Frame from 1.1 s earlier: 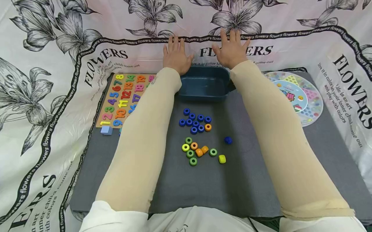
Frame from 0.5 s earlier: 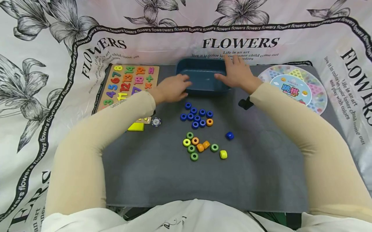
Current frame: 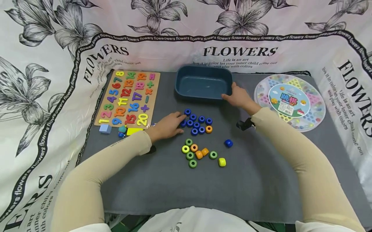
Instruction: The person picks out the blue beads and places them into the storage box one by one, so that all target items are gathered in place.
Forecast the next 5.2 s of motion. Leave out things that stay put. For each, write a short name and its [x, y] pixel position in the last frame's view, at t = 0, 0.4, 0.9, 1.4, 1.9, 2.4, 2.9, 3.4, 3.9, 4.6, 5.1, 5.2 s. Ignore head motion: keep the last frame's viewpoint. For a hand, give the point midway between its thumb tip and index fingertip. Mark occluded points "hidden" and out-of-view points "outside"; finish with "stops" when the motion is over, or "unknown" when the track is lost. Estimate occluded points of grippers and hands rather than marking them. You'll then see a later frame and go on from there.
dark teal storage box: [203, 84] [204, 86] [207, 90] stops
blue bead: [183, 123] [183, 123] [184, 126] [183, 124] [182, 96] [194, 89] [192, 93] [189, 96] stops
blue bead: [187, 112] [187, 112] [187, 112] [187, 112] [187, 112] [187, 112] [187, 112] [187, 112] [187, 115] [186, 119] [196, 95] [197, 93]
left hand: [188, 124] [186, 126] [190, 127] [190, 124] [188, 96] [196, 95] [194, 95] [197, 93] [192, 114] [193, 121] [202, 98] [202, 95]

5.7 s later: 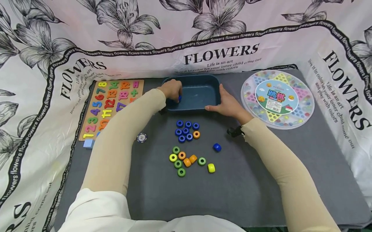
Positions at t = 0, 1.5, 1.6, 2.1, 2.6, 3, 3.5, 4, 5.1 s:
blue bead: [178, 132] [178, 131] [178, 131] [179, 133] [183, 94] [187, 96] [186, 99] stops
left hand: [184, 99] [180, 131] [179, 134] [182, 134] [188, 97] [190, 97] [189, 101] [179, 98] [181, 123]

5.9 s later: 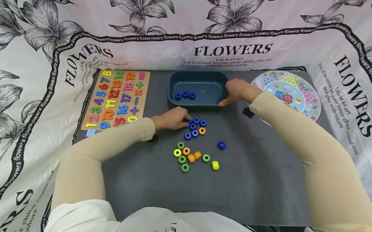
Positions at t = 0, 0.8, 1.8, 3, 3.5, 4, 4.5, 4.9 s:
blue bead: [189, 122] [199, 88] [201, 94] stops
blue bead: [188, 136] [188, 136] [188, 136] [195, 112] hidden hidden hidden [193, 102]
left hand: [194, 123] [205, 91] [207, 91] [199, 117] [204, 97] [198, 103] [204, 101] [197, 126]

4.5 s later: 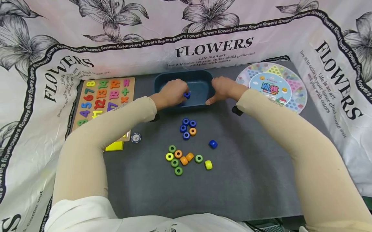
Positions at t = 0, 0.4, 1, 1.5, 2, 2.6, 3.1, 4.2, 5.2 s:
blue bead: [183, 128] [181, 130] [179, 127] [188, 96] [197, 90] [197, 94] [194, 96] stops
blue bead: [186, 121] [186, 121] [186, 121] [186, 121] [186, 121] [186, 121] [186, 121] hidden [185, 71]
left hand: [189, 101] [185, 127] [186, 130] [194, 99] [199, 92] [199, 96] [197, 95] [191, 128] [191, 73]

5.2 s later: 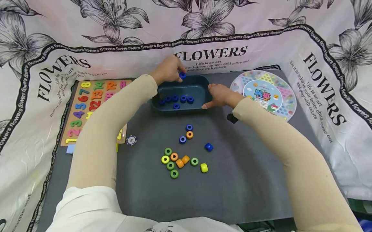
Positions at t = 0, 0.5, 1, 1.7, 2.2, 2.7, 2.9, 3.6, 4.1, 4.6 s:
blue bead: [183, 75] [181, 91] [180, 91] stops
blue bead: [189, 128] [189, 128] [189, 128] [190, 130] [189, 129] hidden hidden hidden hidden [167, 105]
left hand: [189, 77] [186, 91] [189, 90] [191, 128] [192, 127] [174, 101] [172, 102] [174, 107] [173, 105] [181, 135]

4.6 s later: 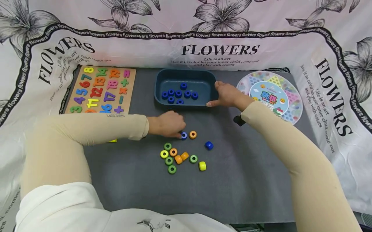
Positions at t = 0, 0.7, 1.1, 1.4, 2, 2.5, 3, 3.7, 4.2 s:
blue bead: [184, 135] [192, 132] [188, 90] [191, 96] hidden hidden [193, 102] stops
blue bead: [209, 146] [209, 146] [209, 146] [209, 146] [209, 146] [209, 146] [209, 146] [205, 111] [203, 86]
left hand: [184, 132] [195, 134] [194, 95] [196, 100] [197, 105] [211, 109] [210, 147] [211, 145] [208, 91]

